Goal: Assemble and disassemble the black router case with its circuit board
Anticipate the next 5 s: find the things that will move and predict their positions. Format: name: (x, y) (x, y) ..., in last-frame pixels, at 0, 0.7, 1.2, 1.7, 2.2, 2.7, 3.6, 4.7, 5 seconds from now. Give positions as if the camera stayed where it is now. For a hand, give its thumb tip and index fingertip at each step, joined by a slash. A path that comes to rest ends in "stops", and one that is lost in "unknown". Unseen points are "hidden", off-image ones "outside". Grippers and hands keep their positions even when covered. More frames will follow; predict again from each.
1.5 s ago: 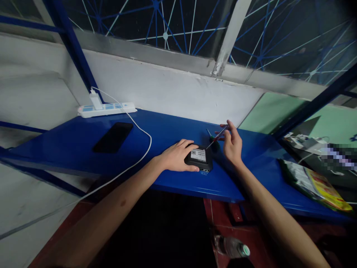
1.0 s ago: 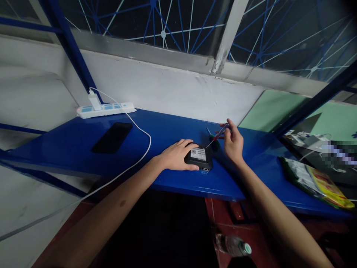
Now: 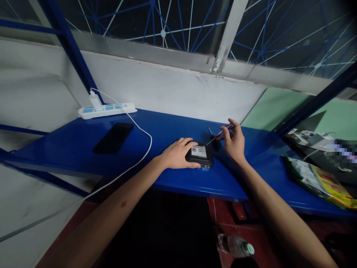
clear and red handled screwdriver: (220, 135) (216, 139) stops
left hand: (200, 167)/(198, 144) (199, 160)/(195, 141) stops
right hand: (224, 128)/(228, 119) (220, 130)/(222, 122) (224, 128)/(221, 122) (225, 127)/(221, 121) (225, 126)/(220, 121) (223, 128)/(223, 119) (219, 129)/(221, 124) stops

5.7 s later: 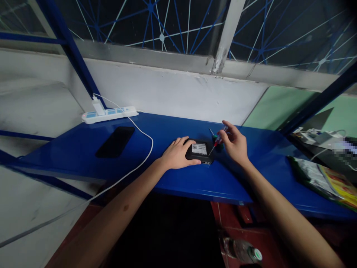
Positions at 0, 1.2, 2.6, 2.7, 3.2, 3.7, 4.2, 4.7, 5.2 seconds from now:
clear and red handled screwdriver: (218, 141) (208, 141) stops
right hand: (221, 132)/(222, 122) (214, 136)/(217, 127) (216, 133)/(213, 124) (217, 133)/(213, 124) (214, 134)/(212, 125) (214, 135)/(212, 123) (212, 136)/(213, 123) (214, 136)/(212, 121) (212, 136)/(211, 127)

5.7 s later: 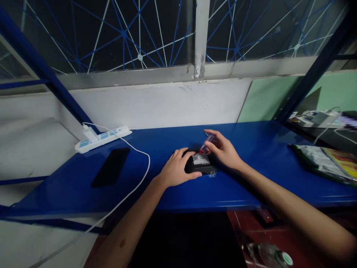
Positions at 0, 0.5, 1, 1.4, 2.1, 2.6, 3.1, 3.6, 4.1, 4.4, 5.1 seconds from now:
clear and red handled screwdriver: (203, 148) (207, 146) (226, 132) (225, 132) (217, 138) stops
right hand: (205, 144)/(203, 132) (208, 140)/(208, 128) (228, 125)/(234, 118) (227, 126)/(234, 119) (218, 132)/(224, 123) (217, 132)/(223, 124) (220, 129)/(223, 125) (222, 128)/(221, 124) stops

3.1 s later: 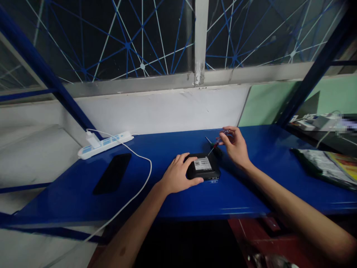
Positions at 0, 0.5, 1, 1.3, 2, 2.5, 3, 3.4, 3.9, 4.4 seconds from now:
right hand: (221, 135)/(224, 130) (223, 133)/(222, 129) (222, 134)/(223, 129) (224, 132)/(222, 129) (222, 133)/(221, 129) (221, 134)/(221, 131) (221, 134)/(223, 131) (220, 135)/(220, 128) (219, 137)/(219, 128) (216, 140)/(216, 134)

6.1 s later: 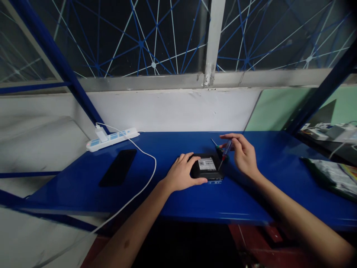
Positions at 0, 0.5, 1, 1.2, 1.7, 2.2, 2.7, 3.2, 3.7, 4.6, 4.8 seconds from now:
clear and red handled screwdriver: (225, 154) (224, 153) (223, 153) (223, 153) (223, 153) (221, 152) (207, 148) (207, 152) stops
right hand: (232, 137)/(224, 137) (229, 139)/(223, 136) (222, 142)/(223, 139) (223, 142)/(222, 136) (221, 143)/(220, 135) (221, 144)/(220, 133) (209, 141)/(211, 131) (207, 142)/(209, 138) (208, 143)/(210, 139) (207, 144)/(208, 137) (207, 144)/(208, 137)

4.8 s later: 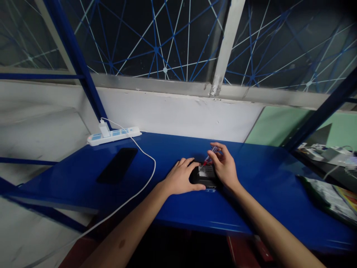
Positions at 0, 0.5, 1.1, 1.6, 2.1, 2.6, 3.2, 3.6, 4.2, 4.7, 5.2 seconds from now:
clear and red handled screwdriver: (208, 159) (209, 160) (208, 159) (208, 159) (208, 158) (236, 154) (237, 159) (239, 162) (241, 168) stops
green and black handled screwdriver: (220, 158) (220, 158) (220, 158) (220, 158) (220, 158) (220, 158) (220, 158) (221, 160) (240, 153) (239, 156) (239, 156)
left hand: (205, 190)/(201, 166) (204, 190)/(201, 166) (204, 189)/(200, 165) (205, 189)/(201, 165) (205, 190)/(201, 166) (206, 190)/(201, 165) (205, 190)/(201, 165) (202, 186)/(196, 157) (204, 185)/(196, 157) stops
right hand: (210, 152)/(211, 145) (211, 151)/(212, 147) (211, 151)/(210, 144) (215, 151)/(212, 144) (214, 151)/(213, 142) (233, 144)/(235, 138) (234, 158)/(235, 155) (220, 163)/(224, 161) (247, 146)/(251, 141) (244, 148)/(246, 144) (245, 148)/(246, 144)

